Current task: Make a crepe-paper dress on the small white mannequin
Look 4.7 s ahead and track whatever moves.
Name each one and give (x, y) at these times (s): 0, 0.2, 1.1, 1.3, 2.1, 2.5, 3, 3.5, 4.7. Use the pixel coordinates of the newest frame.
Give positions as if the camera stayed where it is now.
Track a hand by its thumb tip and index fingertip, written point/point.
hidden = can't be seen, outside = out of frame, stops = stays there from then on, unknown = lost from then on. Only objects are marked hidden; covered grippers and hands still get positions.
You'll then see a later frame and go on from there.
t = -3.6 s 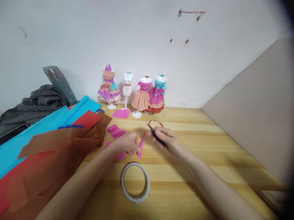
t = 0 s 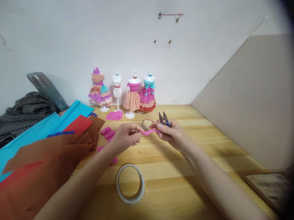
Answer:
blue-handled thread snips: (164, 122) (164, 123) (159, 126) (156, 126) (148, 133) (148, 136) (148, 136) (148, 135) (153, 150)
narrow pink crepe-paper strip: (149, 132) (148, 133) (143, 136) (139, 134) (128, 137) (127, 137) (127, 138) (126, 141) (138, 148)
left hand: (142, 136)/(144, 135) (140, 135)/(142, 134) (152, 138)/(144, 144) (149, 134)/(145, 137) (143, 129)/(142, 136) (141, 130)/(142, 138) (141, 130)/(142, 138) (141, 129)/(141, 137) (141, 151)/(142, 153)
right hand: (155, 124)/(154, 130) (151, 127)/(155, 132) (148, 132)/(154, 135) (154, 124)/(153, 133) (145, 131)/(147, 141) (144, 131)/(146, 142) (144, 132)/(147, 142) (144, 132)/(147, 141) (154, 149)/(160, 153)

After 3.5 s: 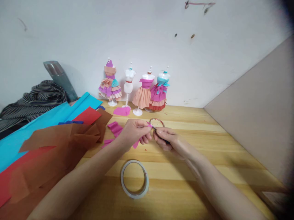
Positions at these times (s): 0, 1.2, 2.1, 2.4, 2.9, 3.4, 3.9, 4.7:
blue-handled thread snips: (159, 134) (160, 149) (163, 134) (171, 121) (174, 123) (167, 126) (161, 130) (165, 127)
narrow pink crepe-paper strip: (140, 136) (147, 145) (150, 139) (153, 127) (159, 125) (144, 120) (140, 117) (145, 120)
left hand: (151, 127)/(151, 134) (148, 149)/(148, 151) (155, 143)/(154, 148) (141, 112)/(147, 127) (145, 123)/(156, 135) (150, 120)/(149, 125) (145, 117)/(144, 122) (154, 124)/(150, 129)
right hand: (155, 129)/(157, 140) (162, 148)/(167, 154) (154, 138)/(160, 142) (162, 126)/(166, 130) (163, 124)/(166, 129) (160, 127)/(162, 133) (160, 127)/(156, 137) (154, 130)/(157, 134)

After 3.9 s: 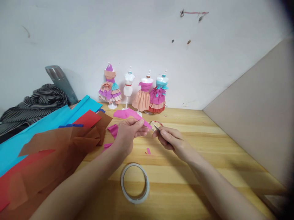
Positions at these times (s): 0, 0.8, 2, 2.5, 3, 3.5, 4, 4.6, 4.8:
narrow pink crepe-paper strip: (140, 120) (145, 123) (147, 125) (144, 121) stops
left hand: (145, 120)/(144, 125) (154, 127)/(150, 132) (154, 129)/(151, 131) (149, 124)/(146, 127) (147, 124)/(147, 127) (148, 125)/(147, 128) (148, 125)/(147, 128) (145, 124)/(145, 127) (145, 123)/(145, 126)
right hand: (159, 130)/(156, 140) (154, 133)/(157, 137) (159, 131)/(160, 138) (160, 128)/(155, 136) (154, 131)/(150, 140) (154, 130)/(152, 141) (153, 131)/(153, 141) (155, 130)/(153, 140) (156, 130)/(153, 140)

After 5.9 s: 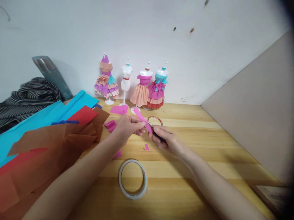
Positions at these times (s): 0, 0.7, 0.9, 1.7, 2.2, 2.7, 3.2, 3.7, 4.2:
blue-handled thread snips: (156, 133) (155, 133) (156, 133) (161, 125) (163, 122) (170, 118) (172, 118) (177, 116) (172, 118)
narrow pink crepe-paper strip: (143, 120) (143, 121) (143, 121) (143, 122) (152, 133) (155, 125) (156, 121) (158, 119) (159, 128)
left hand: (147, 123)/(146, 127) (147, 124)/(146, 129) (148, 124)/(146, 129) (144, 125)/(146, 127) (149, 139)/(149, 141) (150, 133)/(149, 134) (145, 125)/(146, 128) (146, 113)/(151, 122) (161, 128)/(167, 146)
right hand: (152, 127)/(150, 137) (151, 127)/(150, 137) (151, 127)/(151, 137) (158, 124)/(157, 132) (152, 127)/(161, 131) (158, 121)/(168, 129) (161, 121)/(169, 130) (165, 118)/(174, 129) (164, 122)/(170, 130)

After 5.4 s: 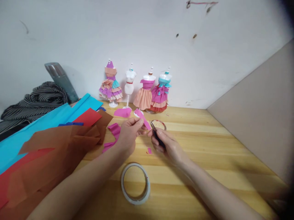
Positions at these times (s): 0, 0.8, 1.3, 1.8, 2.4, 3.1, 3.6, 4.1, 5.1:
blue-handled thread snips: (156, 134) (155, 136) (153, 138) (154, 135) (156, 136) (155, 136) (155, 137) (155, 135) (171, 124)
narrow pink crepe-paper strip: (143, 119) (143, 120) (141, 120) (143, 120) (144, 120) (144, 122) (146, 123) (144, 122) (159, 130)
left hand: (148, 120)/(144, 124) (145, 119)/(142, 124) (145, 120)/(143, 124) (147, 120)/(143, 124) (148, 120)/(145, 125) (149, 122)/(146, 126) (151, 123)/(147, 128) (149, 122)/(145, 127) (161, 129)/(157, 140)
right hand: (156, 130)/(149, 136) (154, 131)/(148, 139) (152, 132)/(149, 140) (151, 132)/(151, 140) (154, 130)/(151, 139) (153, 130)/(150, 139) (152, 130)/(151, 140) (153, 130)/(151, 139) (160, 126)/(167, 134)

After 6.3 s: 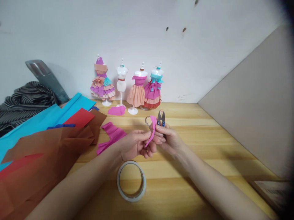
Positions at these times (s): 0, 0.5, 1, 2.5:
blue-handled thread snips: (161, 121) (157, 123) (156, 123) (150, 134)
narrow pink crepe-paper strip: (153, 131) (145, 126) (149, 131) (140, 121)
left hand: (155, 131)/(156, 143) (151, 126)/(147, 130) (151, 135)/(147, 137) (146, 121)/(144, 129)
right hand: (155, 126)/(162, 135) (153, 123)/(150, 126) (146, 128)/(152, 131) (148, 127)/(144, 136)

